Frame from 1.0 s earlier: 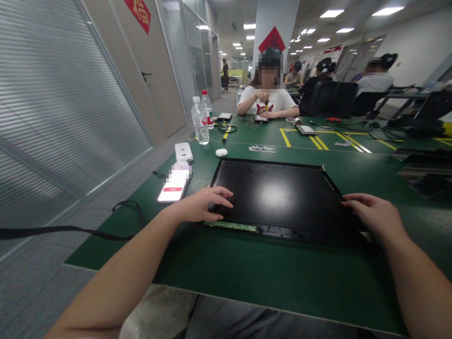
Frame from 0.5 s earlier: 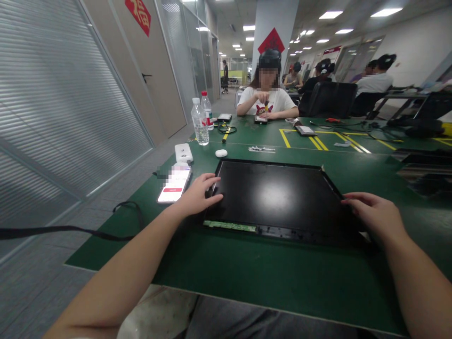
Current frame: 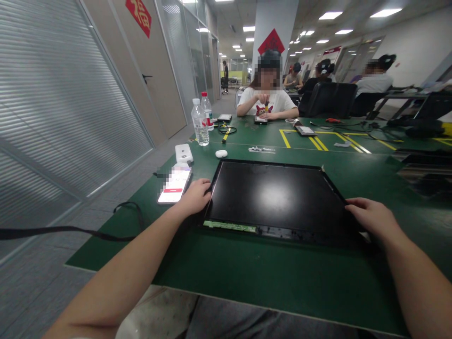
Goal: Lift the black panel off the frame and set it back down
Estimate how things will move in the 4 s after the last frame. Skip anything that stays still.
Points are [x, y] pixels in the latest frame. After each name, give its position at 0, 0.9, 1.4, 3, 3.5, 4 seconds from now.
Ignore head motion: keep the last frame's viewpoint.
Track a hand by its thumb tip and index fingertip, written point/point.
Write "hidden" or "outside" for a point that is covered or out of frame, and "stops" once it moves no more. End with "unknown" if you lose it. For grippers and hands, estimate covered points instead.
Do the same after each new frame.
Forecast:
thin black display panel: [278, 198] [277, 192] [276, 191] [277, 187] [281, 180] [298, 183]
left hand: [210, 193]/[214, 189] [214, 185]/[213, 177] [220, 183]/[217, 177] [224, 185]/[222, 174] [220, 180]/[219, 165] [219, 176]/[222, 177]
right hand: [346, 205]/[343, 205] [345, 206]/[343, 206] [345, 206]/[342, 205] [344, 204]/[342, 197] [352, 197]/[352, 190] [380, 197]/[383, 190]

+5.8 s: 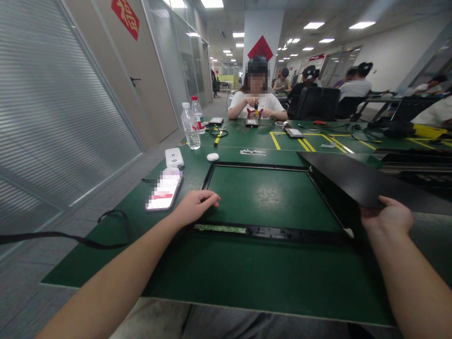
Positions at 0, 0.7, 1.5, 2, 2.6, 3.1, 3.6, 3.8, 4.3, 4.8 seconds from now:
thin black display panel: [367, 181] [360, 179] [357, 179] [358, 176] [335, 164] [296, 175] [276, 181] [266, 181] [255, 180] [264, 186]
left hand: [220, 197]/[220, 205] [221, 201]/[222, 205] [219, 202]/[222, 205] [219, 204]/[223, 204] [215, 187]/[219, 193] [197, 172]/[209, 176] [198, 180]/[202, 172] [194, 178]/[197, 169] [189, 176]/[191, 166] [202, 186]/[201, 175]
right hand: [373, 199]/[386, 196] [366, 203]/[376, 197] [361, 202]/[372, 198] [365, 197]/[375, 194] [372, 193]/[381, 185] unknown

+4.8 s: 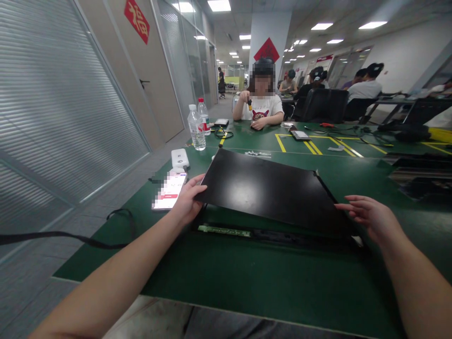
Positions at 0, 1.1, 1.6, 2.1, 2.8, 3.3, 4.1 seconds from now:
left hand: [207, 187]/[206, 177] [211, 192]/[209, 181] [211, 185]/[209, 182] [213, 189]/[214, 180] stops

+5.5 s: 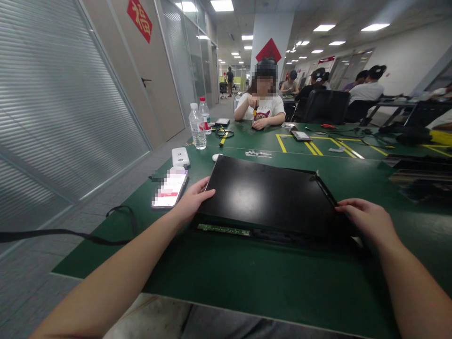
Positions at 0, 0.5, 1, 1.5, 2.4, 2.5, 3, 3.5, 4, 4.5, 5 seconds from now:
left hand: [218, 192]/[220, 178] [216, 195]/[214, 188] [216, 197]/[214, 190] [216, 197]/[215, 191] [218, 197]/[217, 192] [217, 197]/[216, 190] [221, 220]/[230, 206] [214, 222]/[226, 213] [215, 221]/[225, 209] [212, 196]/[219, 190] [205, 195]/[215, 184]

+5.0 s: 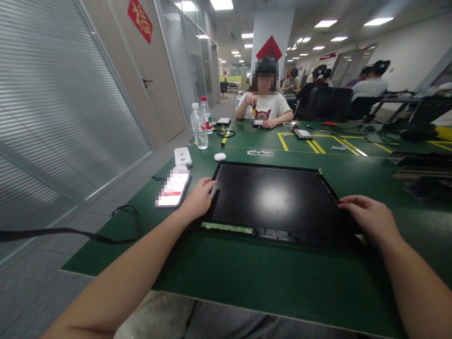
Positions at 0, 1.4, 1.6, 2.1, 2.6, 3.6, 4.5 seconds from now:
thin black display panel: [275, 199] [275, 192] [275, 193] [274, 192] [274, 190] [277, 186] [293, 187]
left hand: [208, 194]/[217, 183] [212, 184]/[213, 177] [214, 185]/[214, 177] [218, 187]/[219, 179] [219, 185]/[223, 175] [220, 188]/[222, 169] [215, 180]/[223, 181]
right hand: [343, 205]/[340, 204] [343, 208]/[341, 206] [343, 209]/[340, 205] [343, 209]/[339, 204] [343, 209]/[339, 204] [341, 201]/[339, 199] [374, 194]/[361, 195]

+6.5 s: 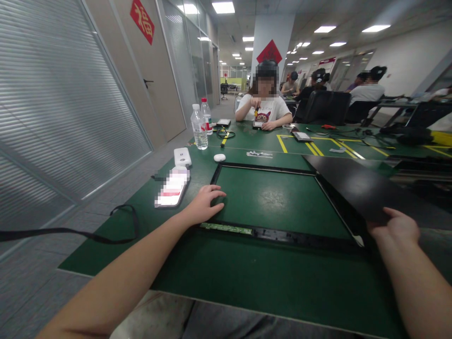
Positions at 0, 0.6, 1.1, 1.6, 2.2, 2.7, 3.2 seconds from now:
thin black display panel: hidden [367, 185] [365, 185] [367, 184] [353, 174] [318, 177] [280, 185]
left hand: [223, 205]/[226, 198] [222, 205]/[226, 199] [223, 205]/[226, 199] [223, 205]/[227, 200] [223, 202]/[227, 196] [209, 174]/[220, 177] [199, 176]/[210, 169]

